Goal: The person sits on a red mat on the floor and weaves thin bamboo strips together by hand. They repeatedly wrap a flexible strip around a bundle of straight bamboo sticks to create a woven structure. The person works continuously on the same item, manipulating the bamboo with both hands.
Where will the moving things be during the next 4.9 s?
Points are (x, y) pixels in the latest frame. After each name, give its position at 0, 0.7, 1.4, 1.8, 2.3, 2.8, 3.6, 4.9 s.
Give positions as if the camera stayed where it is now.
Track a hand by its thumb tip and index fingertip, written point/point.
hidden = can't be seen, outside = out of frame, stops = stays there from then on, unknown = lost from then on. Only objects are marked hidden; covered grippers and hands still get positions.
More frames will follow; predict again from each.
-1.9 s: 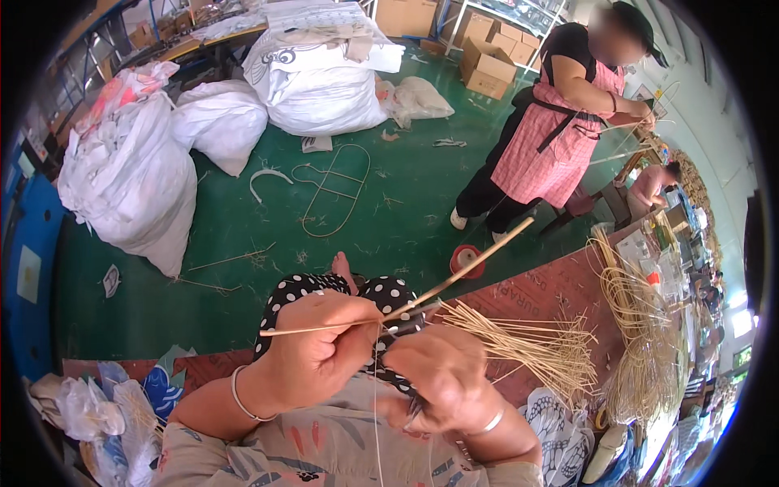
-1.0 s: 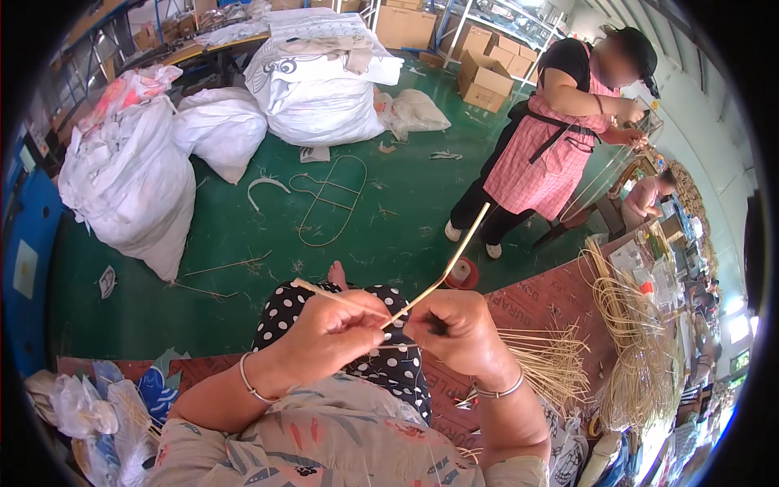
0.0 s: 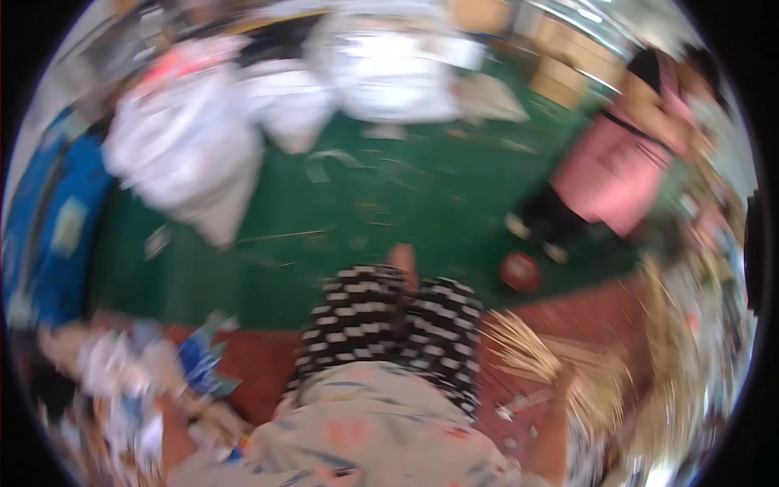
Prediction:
bent bamboo strip frame: hidden hidden (584, 393) (622, 321) (629, 244) (573, 361) (535, 433) (524, 410)
small dark thread snips: hidden hidden hidden (568, 347) hidden hidden (531, 405) (527, 385)
white binding thread: hidden hidden hidden hidden hidden hidden (496, 470) (480, 463)
left hand: (167, 377)/(163, 373) (213, 314)/(208, 306) (266, 303)/(260, 293) (437, 314)/(444, 286) (609, 314)/(616, 270) (537, 421)/(546, 417) (504, 441)/(519, 434) (493, 419)/(498, 410)
right hand: (564, 363)/(563, 363) (555, 376)/(552, 377) (585, 392)/(578, 394) (563, 327)/(559, 334) (427, 349)/(436, 359) (488, 386)/(490, 377) (489, 425)/(493, 420) (491, 414)/(485, 403)

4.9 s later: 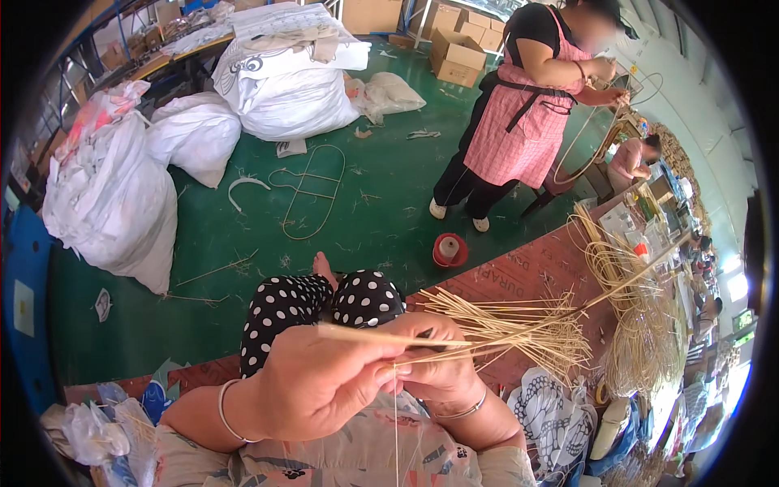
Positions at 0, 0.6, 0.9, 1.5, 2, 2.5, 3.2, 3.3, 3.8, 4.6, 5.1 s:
bent bamboo strip frame: (426, 358) (422, 291) (428, 408) (397, 292) (409, 416) (390, 294) (407, 309) (408, 310) (400, 283) (217, 353) (412, 354)
small dark thread snips: (425, 334) (422, 376) (418, 357) (411, 332) hidden hidden (402, 335) (403, 337) (471, 305) (433, 318) (409, 325)
white binding thread: (396, 420) (420, 446) (408, 440) (383, 395) (402, 445) (383, 399) (389, 404) (388, 405) (413, 330) (404, 382) (397, 416)
left hand: (390, 369)/(391, 359) (358, 324)/(364, 322) (372, 404)/(380, 395) (363, 314)/(363, 307) (371, 409)/(379, 402) (361, 314)/(364, 309) (392, 359)/(386, 324) (393, 356)/(388, 324) (364, 323)/(359, 310) (379, 444)/(390, 437) (386, 363)/(390, 353)
right hand: (393, 367)/(388, 360) (450, 358)/(403, 391) outside/(411, 467) (365, 338)/(374, 335) (420, 473)/(416, 460) (363, 329)/(367, 317) (378, 344)/(404, 319) (379, 340)/(404, 320) (457, 298)/(452, 295) outside (392, 348)/(389, 346)

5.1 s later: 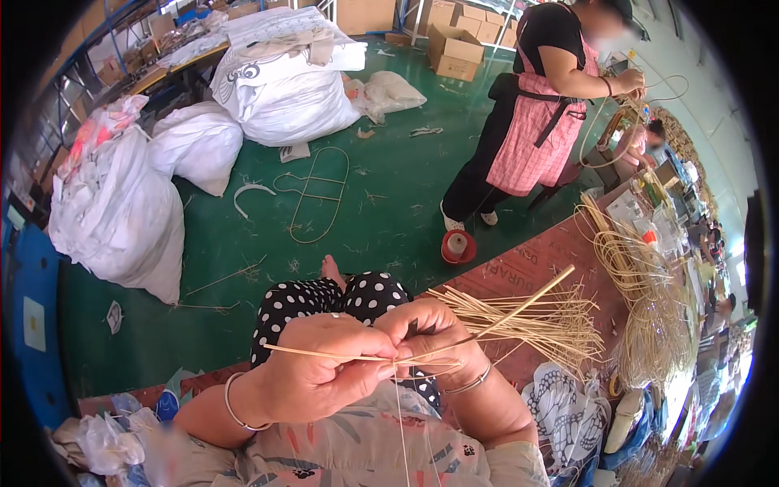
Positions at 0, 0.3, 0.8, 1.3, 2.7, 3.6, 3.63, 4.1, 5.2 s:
bent bamboo strip frame: (414, 358) (393, 335) (398, 357) (405, 379) (398, 288) (372, 298) (366, 294) (393, 416) (361, 306)
small dark thread snips: (411, 329) hidden hidden hidden hidden (401, 338) (399, 349) hidden hidden
white binding thread: (400, 420) (384, 408) (397, 421) (382, 432) hidden (367, 393) (362, 393) (392, 444) (351, 399)
left hand: (388, 368)/(391, 359) (374, 353)/(368, 343) (376, 375)/(379, 363) (383, 391)/(384, 386) (348, 311)/(356, 308) (344, 317)/(345, 312) (341, 314)/(341, 312) (355, 411)/(359, 406) (349, 337)/(346, 315)
right hand: (394, 353)/(392, 350) (442, 325)/(442, 317) (390, 403)/(396, 380) (390, 377)/(387, 354) (391, 360)/(362, 371) (353, 343)/(362, 338) (350, 356)/(363, 349) outside/(391, 472) (376, 404)/(355, 382)

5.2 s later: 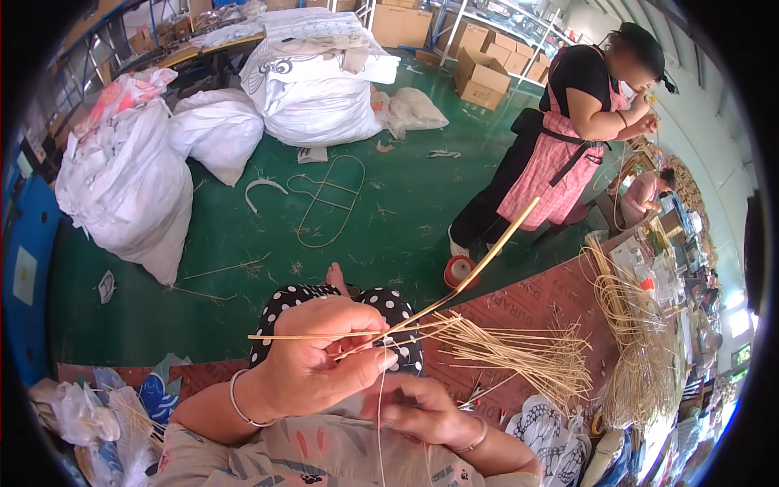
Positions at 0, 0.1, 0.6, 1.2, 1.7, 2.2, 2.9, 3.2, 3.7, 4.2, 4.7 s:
bent bamboo strip frame: (399, 326) (400, 326) (414, 337) (405, 325) (222, 263) hidden hidden hidden hidden hidden hidden
bent bamboo strip frame: hidden hidden hidden hidden hidden hidden hidden hidden (526, 379) (593, 357) (530, 290)
small dark thread snips: hidden hidden (426, 353) (448, 331) (485, 287) hidden hidden hidden hidden (578, 362) hidden
white binding thread: (380, 414) (378, 414) (389, 421) (403, 352) hidden hidden hidden hidden hidden hidden hidden
left hand: (383, 355)/(384, 333) (385, 359)/(385, 336) (403, 374)/(402, 347) (382, 341)/(387, 327) (212, 310)/(214, 312) (131, 386)/(130, 386) (186, 324)/(180, 319) (196, 331)/(190, 326) (219, 335)/(213, 331) (270, 320)/(267, 317) (513, 319)/(518, 265)
right hand: (393, 419)/(371, 396) (424, 416)/(413, 368) (427, 357)/(446, 335) (417, 348)/(429, 330) (472, 287)/(472, 286) (507, 366)/(510, 364) (518, 373)/(513, 374) (518, 366)/(511, 371) (524, 376)/(517, 379) (576, 351)/(572, 357) (411, 330)/(422, 332)

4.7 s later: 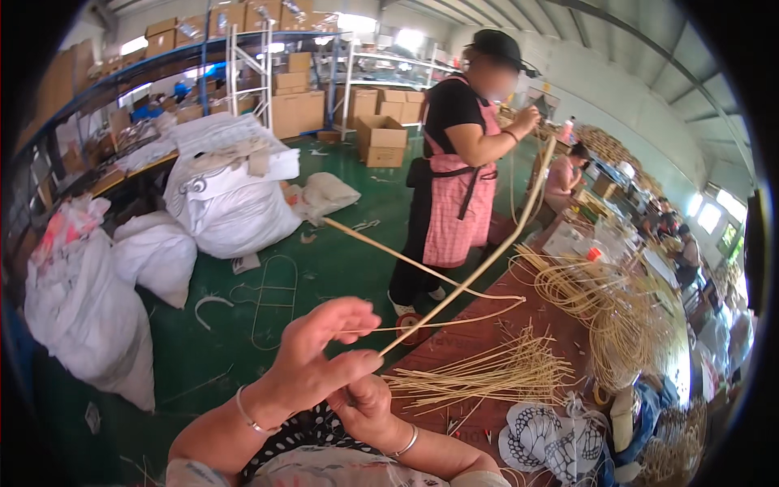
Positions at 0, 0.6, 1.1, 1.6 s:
bent bamboo strip frame: (414, 328) (378, 356) (387, 369) (374, 420)
left hand: (373, 358)/(370, 317) (340, 370)/(328, 331) (347, 385)/(350, 379) (343, 439)/(349, 434)
right hand: (325, 389)/(332, 388) (302, 422)/(301, 417) (298, 429)/(295, 422) (372, 393)/(366, 397)

